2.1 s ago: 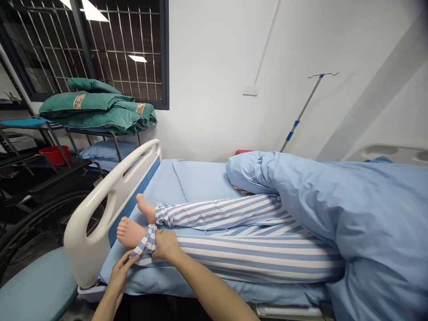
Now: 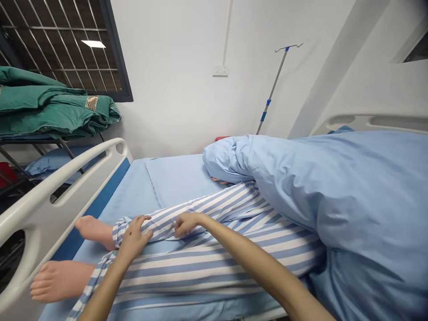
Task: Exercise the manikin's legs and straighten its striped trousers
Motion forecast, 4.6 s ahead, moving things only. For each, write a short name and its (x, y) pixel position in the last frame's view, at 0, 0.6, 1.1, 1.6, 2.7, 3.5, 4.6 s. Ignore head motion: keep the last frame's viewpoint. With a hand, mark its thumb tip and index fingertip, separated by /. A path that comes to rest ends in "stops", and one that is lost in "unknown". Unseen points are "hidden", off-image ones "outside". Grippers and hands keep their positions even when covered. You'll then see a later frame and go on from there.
manikin in blue-and-white striped trousers: (224, 250) (230, 241) (221, 235) (236, 236) (226, 235) (230, 234) (236, 233)
left hand: (148, 229)/(150, 219) (140, 234)/(143, 218) (138, 211)/(139, 199) (186, 210)/(180, 203) (145, 215)/(145, 201) (162, 211)/(156, 202) (185, 210)/(176, 202)
right hand: (175, 239)/(177, 238) (186, 244)/(187, 244) (184, 208)/(183, 205) (212, 188)/(210, 186) (191, 203)/(188, 198) (201, 192)/(197, 184) (210, 186)/(205, 176)

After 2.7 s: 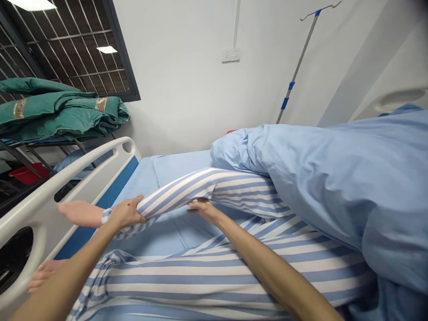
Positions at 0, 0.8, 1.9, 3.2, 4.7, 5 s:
manikin in blue-and-white striped trousers: (231, 245) (235, 246) (243, 245) (232, 230) (219, 259) (220, 270)
left hand: (142, 217)/(144, 202) (160, 214)/(155, 203) (185, 213)/(177, 204) (139, 218)/(141, 209) (117, 299)/(136, 268) (93, 310)/(122, 272)
right hand: (190, 206)/(188, 200) (200, 194)/(197, 185) (210, 188)/(206, 176) (185, 226)/(185, 226) unknown

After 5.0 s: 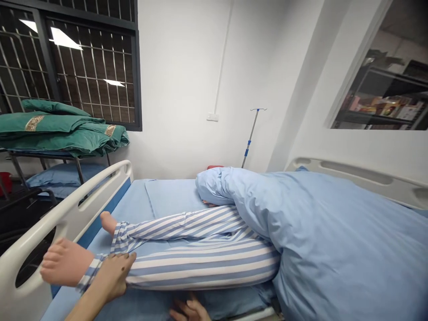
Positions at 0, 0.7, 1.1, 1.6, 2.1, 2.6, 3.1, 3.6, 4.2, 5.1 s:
manikin in blue-and-white striped trousers: (204, 254) (217, 235) (218, 237) (209, 251) (207, 254) (216, 242) (217, 247) (210, 258) (214, 247) (209, 252)
left hand: (119, 282)/(135, 260) (172, 268)/(172, 247) (167, 270)/(170, 250) (130, 273)/(145, 246) (127, 288)/(141, 257) (163, 282)/(166, 259) (138, 273)/(149, 247) (122, 294)/(136, 265) (153, 285)/(156, 261) (119, 279)/(133, 256)

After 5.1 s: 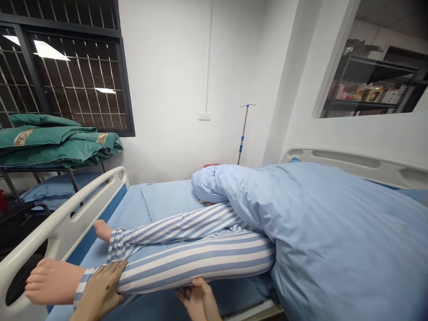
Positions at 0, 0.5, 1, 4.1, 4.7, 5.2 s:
manikin in blue-and-white striped trousers: (204, 250) (202, 252) (197, 259) (189, 244) (191, 245) (198, 252)
right hand: (195, 279)/(195, 275) (185, 284)/(181, 284) (172, 307)/(171, 297) (116, 247)/(118, 231) (131, 246)/(128, 237) (125, 255)/(124, 242)

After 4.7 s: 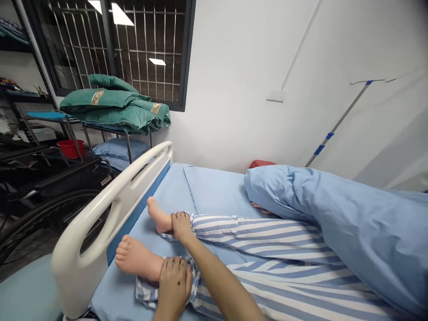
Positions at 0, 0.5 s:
manikin in blue-and-white striped trousers: (257, 267) (270, 283)
left hand: (186, 265)/(188, 265) (176, 254)/(177, 251)
right hand: (176, 229)/(173, 218) (171, 238)/(171, 223)

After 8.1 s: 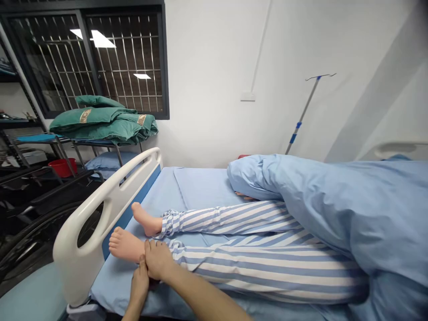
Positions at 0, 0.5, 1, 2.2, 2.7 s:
manikin in blue-and-white striped trousers: (251, 254) (251, 250) (243, 245) (241, 244) (236, 247)
left hand: (146, 255)/(157, 268) (135, 217)/(136, 215) (146, 201)/(145, 204) (145, 202)/(145, 205) (137, 203)/(137, 202)
right hand: (146, 262)/(149, 243) (141, 225)/(144, 211) (148, 231)/(153, 215) stops

